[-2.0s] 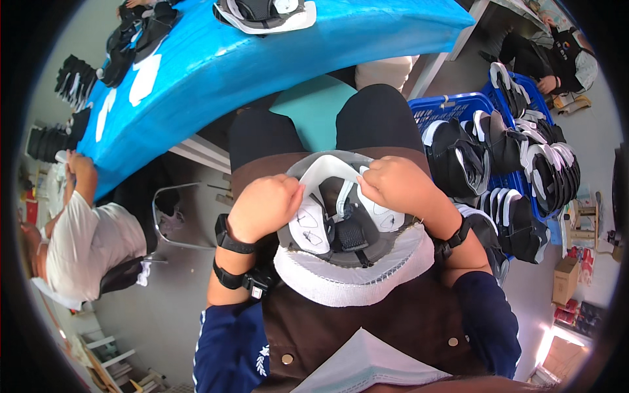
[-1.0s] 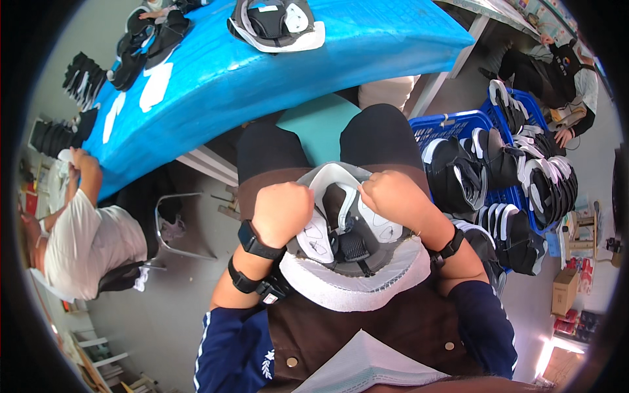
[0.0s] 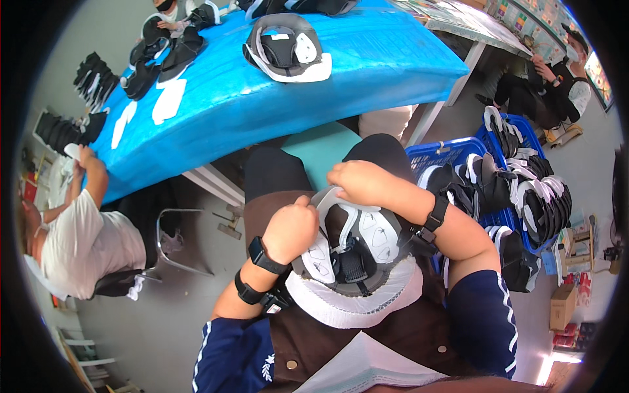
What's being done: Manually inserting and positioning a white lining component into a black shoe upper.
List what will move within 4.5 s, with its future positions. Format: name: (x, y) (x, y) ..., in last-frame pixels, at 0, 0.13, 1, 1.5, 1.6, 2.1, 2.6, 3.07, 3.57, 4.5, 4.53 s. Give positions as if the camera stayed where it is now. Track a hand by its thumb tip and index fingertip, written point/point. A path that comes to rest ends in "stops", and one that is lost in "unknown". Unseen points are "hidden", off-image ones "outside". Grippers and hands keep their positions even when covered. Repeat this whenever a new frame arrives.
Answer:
left hand: (317, 213)/(307, 218) (317, 213)/(307, 218) (325, 221)/(319, 198) (313, 210)/(313, 204) (312, 209)/(312, 204) (318, 199)/(312, 195) (342, 191)/(338, 185) (345, 189)/(346, 184) (348, 191)/(349, 188) stops
right hand: (340, 195)/(335, 181) (339, 194)/(336, 183) (343, 185)/(341, 179) (335, 183)/(331, 179) (337, 185)/(332, 180) (349, 191)/(345, 167) (374, 206)/(368, 190) (375, 204)/(374, 189) (379, 205)/(379, 194) (374, 203)/(379, 200) (373, 204)/(378, 200)

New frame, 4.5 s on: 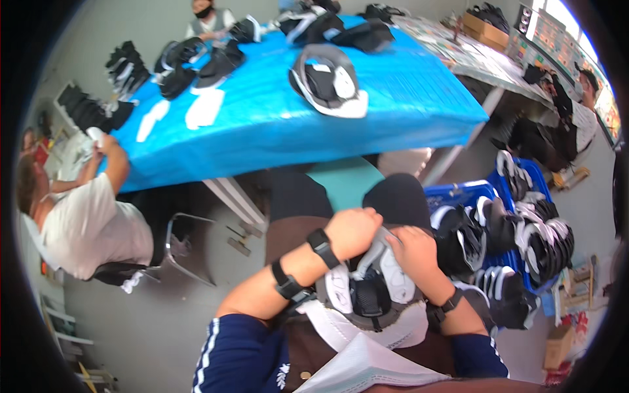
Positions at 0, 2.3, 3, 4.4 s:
black shoe upper with white lining: (368, 289) (373, 276) stops

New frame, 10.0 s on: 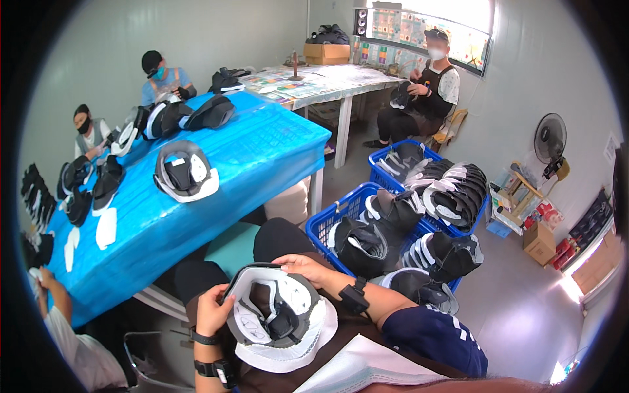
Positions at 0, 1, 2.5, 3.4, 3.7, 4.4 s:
left hand: (233, 294)/(230, 285) (240, 277)/(233, 273) (247, 277)/(239, 275) (249, 275)/(244, 277) (250, 275)/(245, 278) (244, 290)/(234, 294)
right hand: (282, 265)/(272, 260) (256, 271)/(253, 263) (301, 309)/(271, 311) (260, 275)/(256, 266) (259, 274)/(258, 267) (281, 276)/(277, 267)

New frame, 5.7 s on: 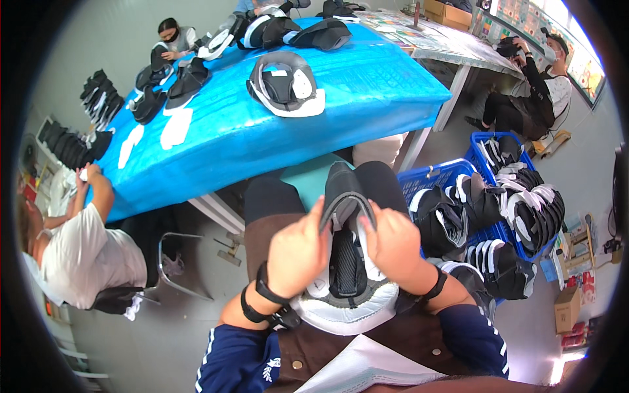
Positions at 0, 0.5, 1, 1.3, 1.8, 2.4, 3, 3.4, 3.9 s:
black shoe upper with white lining: (345, 253) (362, 250) (340, 224) (345, 228) (497, 176) (489, 239) (462, 240) (464, 249) (465, 245)
left hand: (322, 228)/(321, 196) (295, 223)/(304, 193) (319, 256)/(335, 253) (322, 246)/(343, 237) (285, 223)/(286, 208) unknown
right hand: (367, 223)/(369, 200) (375, 218)/(373, 195) (395, 203)/(365, 202) (386, 227)/(374, 216) (517, 216)/(521, 205) (516, 236)/(515, 227) (465, 241)/(489, 232) (462, 264)/(482, 248) (454, 255)/(472, 251)

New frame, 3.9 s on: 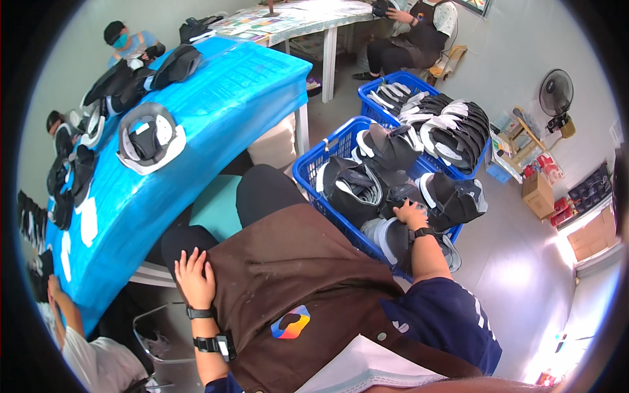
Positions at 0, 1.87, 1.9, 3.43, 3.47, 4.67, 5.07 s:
black shoe upper with white lining: (150, 138) (150, 138) (150, 138) (118, 189) (119, 189) (100, 196) (94, 189)
black shoe upper with white lining: (177, 65) (177, 65) (177, 65) (177, 65) (177, 65) (167, 107) (158, 133)
right hand: (392, 209)/(409, 196) (286, 251)/(277, 242) (288, 251)/(279, 242) (196, 70)/(208, 63) (197, 68)/(208, 63) (211, 61)/(207, 65) (222, 90)/(226, 84)

